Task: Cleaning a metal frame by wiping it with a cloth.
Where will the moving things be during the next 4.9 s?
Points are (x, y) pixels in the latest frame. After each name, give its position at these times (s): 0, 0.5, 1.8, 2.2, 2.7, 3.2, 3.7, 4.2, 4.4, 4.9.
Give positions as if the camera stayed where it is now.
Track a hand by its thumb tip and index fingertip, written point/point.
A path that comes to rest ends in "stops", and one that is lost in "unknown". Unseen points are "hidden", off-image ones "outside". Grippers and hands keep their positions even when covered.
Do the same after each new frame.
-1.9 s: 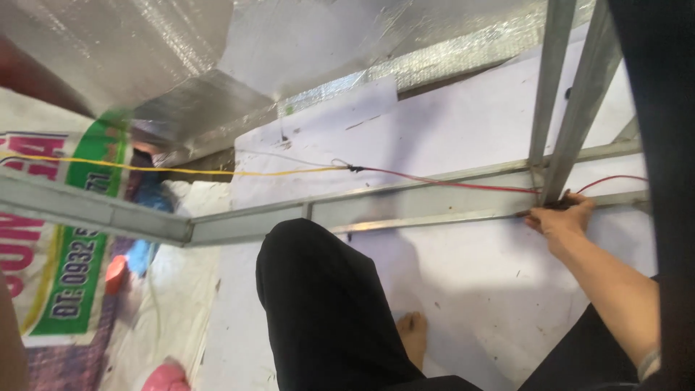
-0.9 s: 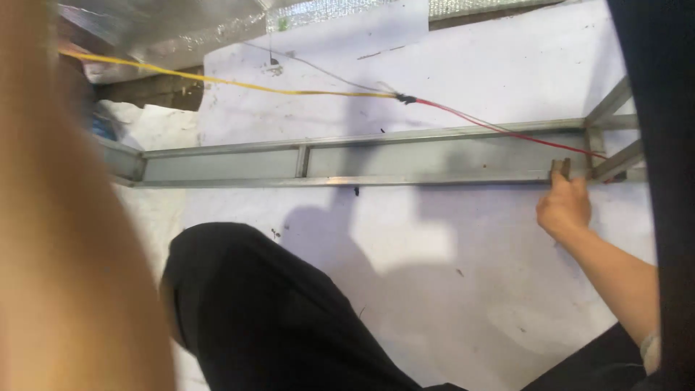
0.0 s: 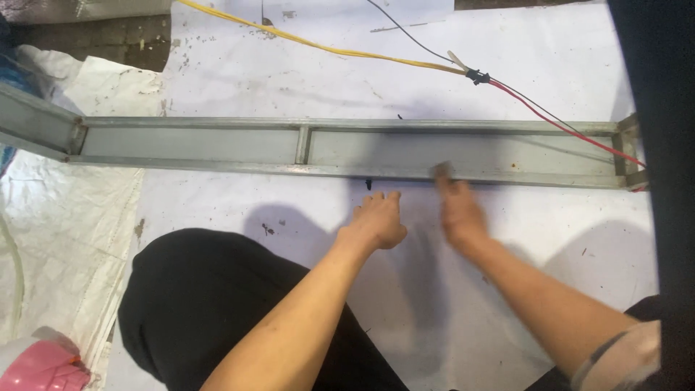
small folded brown sandpaper: (443, 175) (517, 160) (434, 155) (454, 163) (379, 191) (410, 191) (413, 187) (373, 187) (349, 181) (411, 155)
left hand: (397, 226)/(392, 195) (397, 221)/(390, 191) (384, 205)/(382, 178) (366, 214)/(366, 192) (324, 245)/(324, 222) (292, 261)/(292, 239) (292, 261)/(292, 238) (321, 250)/(318, 229) (307, 229)/(299, 196) (286, 219)/(271, 171)
right hand: (447, 186)/(447, 185) (512, 195)/(513, 151) (440, 184)/(434, 162) (460, 185)/(455, 168) (381, 217)/(379, 189) (398, 227)/(406, 192) (400, 207)/(409, 192) (374, 222)/(370, 189) (364, 217)/(351, 182) (408, 194)/(404, 153)

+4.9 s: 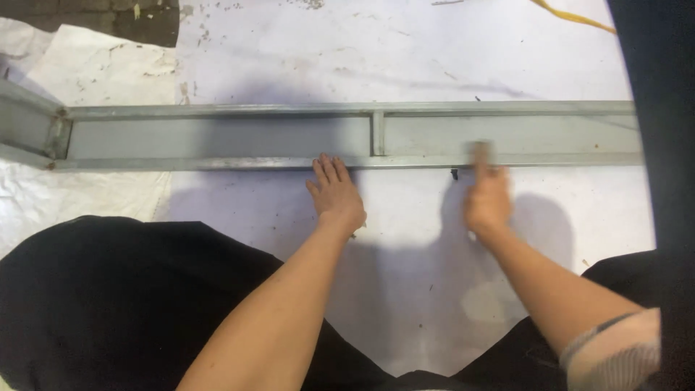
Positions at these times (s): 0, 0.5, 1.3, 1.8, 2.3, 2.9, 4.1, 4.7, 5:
small folded brown sandpaper: (480, 155) (372, 138) (438, 144) (456, 151) (358, 102) (190, 34) (147, 328) (147, 328) hidden
green patterned cloth: hidden hidden hidden hidden hidden hidden hidden (434, 192) (673, 172)
left hand: (348, 211)/(335, 161) (349, 205)/(332, 158) (338, 201)/(331, 157) (373, 186)/(360, 154) (356, 131)/(349, 132) (158, 46)/(196, 57) (93, 286)/(98, 288) (411, 151)/(413, 135) (394, 146)/(388, 119)
right hand: (472, 193)/(472, 154) (394, 167)/(372, 144) (440, 178)/(429, 150) (447, 184)/(446, 154) (368, 138)/(359, 119) (352, 143)/(340, 134) (396, 176)/(384, 174) (416, 83)/(384, 92) (540, 150)/(574, 129)

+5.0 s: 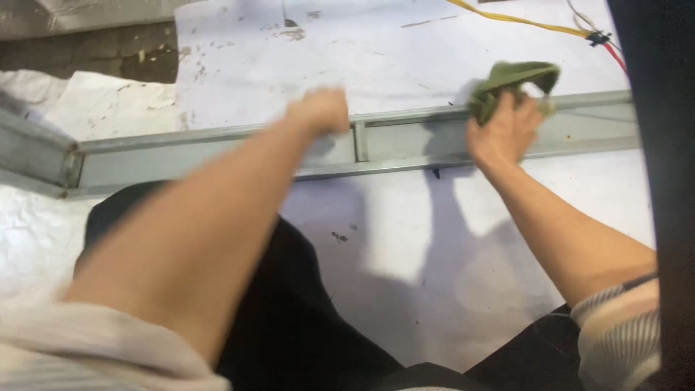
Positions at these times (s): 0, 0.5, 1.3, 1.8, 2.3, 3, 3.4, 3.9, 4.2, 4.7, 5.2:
green patterned cloth: (508, 89) (490, 131) (467, 134) (652, 162) (515, 149) (465, 136) (410, 152) (401, 144) (335, 156) (267, 99) (171, 174)
left hand: (339, 131)/(333, 108) (343, 211)/(335, 167) (380, 204)/(376, 159) (387, 224)/(382, 175) (386, 233)/(376, 178) (354, 199)/(344, 175) (341, 199)/(335, 178) (348, 175)/(336, 165) (323, 118)/(328, 131) (245, 80)/(252, 75) (174, 157)/(164, 153)
right hand: (471, 120)/(498, 97) (446, 166)/(447, 141) (445, 178)/(442, 151) (619, 173)/(616, 174) (495, 184)/(489, 169) (452, 161)/(454, 145) (404, 159)/(390, 153) (395, 161)/(406, 154) (318, 146)/(328, 136) (351, 184)/(354, 147) (372, 199)/(369, 155)

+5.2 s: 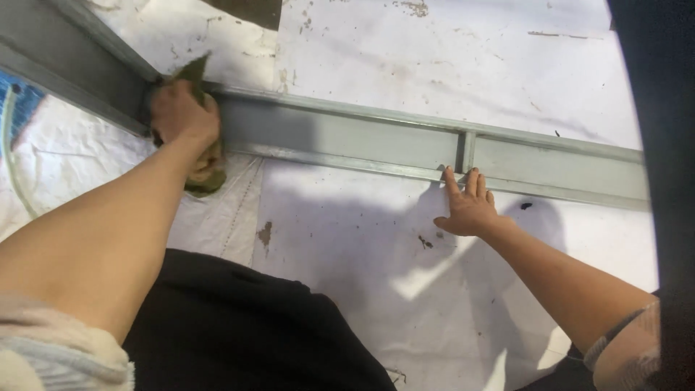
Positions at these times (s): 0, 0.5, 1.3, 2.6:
green patterned cloth: (198, 130) (187, 151) (195, 144) (410, 132)
left hand: (207, 109)/(192, 99) (201, 147)/(177, 115) (218, 139)/(195, 121) (417, 120)/(410, 98)
right hand: (439, 221)/(448, 169) (450, 219)/(449, 176) (447, 220)/(462, 167) (465, 218)/(495, 157)

